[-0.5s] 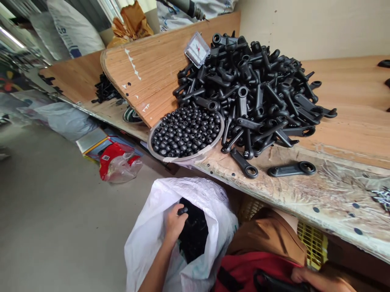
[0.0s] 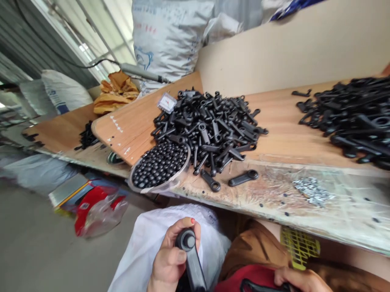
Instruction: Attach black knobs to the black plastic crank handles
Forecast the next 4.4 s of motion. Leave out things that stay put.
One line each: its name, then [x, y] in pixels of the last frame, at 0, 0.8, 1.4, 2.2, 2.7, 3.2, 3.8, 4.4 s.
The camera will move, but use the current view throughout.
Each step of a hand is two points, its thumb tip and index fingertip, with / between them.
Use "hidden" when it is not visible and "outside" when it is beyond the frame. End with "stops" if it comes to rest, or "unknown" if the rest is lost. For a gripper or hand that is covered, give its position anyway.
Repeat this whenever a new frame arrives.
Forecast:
black plastic crank handle: [192, 261] [274, 132] [298, 128] [298, 147] [298, 148] [289, 141] [285, 127] [293, 129]
left hand: [186, 253]/[190, 224] [269, 130]/[279, 134] [298, 121]/[292, 138] [300, 154]/[303, 144] [301, 152]/[298, 143] [291, 142]/[286, 139] [283, 123]/[277, 138] [300, 133]/[292, 145]

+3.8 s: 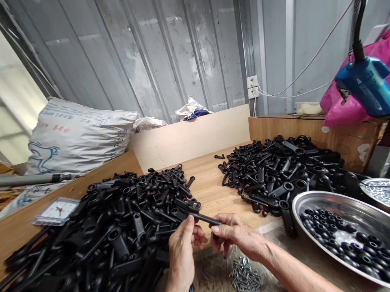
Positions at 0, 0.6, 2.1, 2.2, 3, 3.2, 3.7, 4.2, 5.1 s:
black plastic crank handle: [198, 216] [205, 215] [224, 237] [223, 242] [209, 224] [219, 228] [219, 233] [217, 233] [221, 232]
left hand: [193, 216]/[199, 227] [207, 224]/[211, 234] [236, 259]/[239, 269] [229, 252]/[233, 258] [215, 234]/[219, 247] [225, 242]/[224, 258] [234, 255]/[229, 269] unknown
right hand: [212, 229]/[213, 232] [216, 214]/[221, 223] [220, 240]/[214, 230] [218, 246]/[216, 238] [220, 218]/[224, 220] [219, 217]/[223, 228] [220, 214]/[216, 224] [218, 263]/[225, 263] [226, 219]/[231, 230]

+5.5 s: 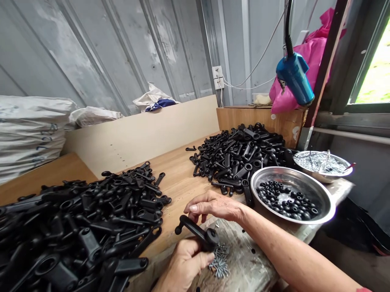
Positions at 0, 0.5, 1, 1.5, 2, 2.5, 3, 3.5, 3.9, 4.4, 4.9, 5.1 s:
black plastic crank handle: [198, 232] [191, 220] [190, 222] [201, 227] [188, 224] [182, 216] [189, 225] [175, 226] [186, 216] [190, 222] [205, 234] [192, 218]
left hand: [215, 251]/[214, 260] [189, 223]/[187, 241] [197, 237]/[198, 243] [210, 246]/[211, 253] [190, 227]/[188, 244] [182, 223]/[182, 241] [204, 238]/[207, 242] [184, 225]/[189, 225] [182, 225]/[180, 242] [198, 237]/[196, 249] [197, 232]/[192, 250] [188, 226]/[187, 240]
right hand: [188, 212]/[188, 219] [191, 239]/[191, 226] [195, 210]/[198, 212] [191, 211]/[190, 212] [190, 240]/[191, 233] [198, 220]/[195, 221] [191, 209]/[192, 219] [184, 237]/[194, 239] [184, 249]/[196, 251] [189, 201]/[192, 222] [194, 248]/[190, 242] [191, 236]/[184, 223]

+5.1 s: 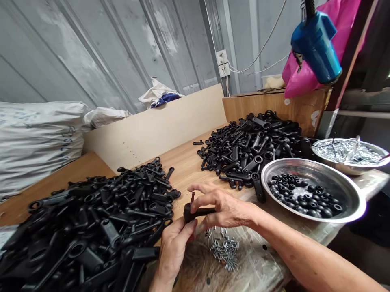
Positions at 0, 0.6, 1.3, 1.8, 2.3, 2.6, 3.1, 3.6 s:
black plastic crank handle: [199, 213] [197, 215] [199, 199] [188, 223] [188, 210] [178, 219] [188, 223] [184, 224]
left hand: [195, 219]/[195, 232] [194, 222]/[196, 214] [163, 215]/[181, 209] [171, 224]/[176, 216] [186, 214]/[192, 206] [176, 215]/[180, 206] [183, 221]/[188, 215] [181, 220]/[188, 213]
right hand: [198, 230]/[191, 218] [202, 232]/[203, 230] [201, 207]/[207, 207] [191, 246]/[196, 234] [194, 222]/[200, 223] [185, 228]/[189, 229] [192, 200]/[197, 217] [195, 211]/[196, 206]

